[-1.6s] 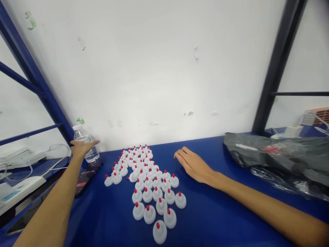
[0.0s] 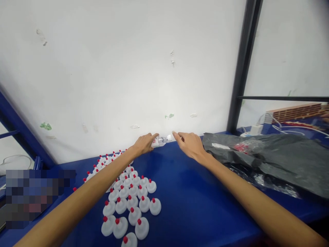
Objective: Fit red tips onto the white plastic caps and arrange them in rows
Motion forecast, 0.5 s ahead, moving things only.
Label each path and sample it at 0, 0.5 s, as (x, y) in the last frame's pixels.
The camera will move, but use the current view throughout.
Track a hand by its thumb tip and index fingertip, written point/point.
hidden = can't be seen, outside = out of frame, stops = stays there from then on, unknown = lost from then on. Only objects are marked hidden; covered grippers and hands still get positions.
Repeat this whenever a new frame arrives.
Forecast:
clear plastic water bottle: (156, 142) (149, 143)
left hand: (152, 148)/(158, 136) (147, 146)/(152, 139)

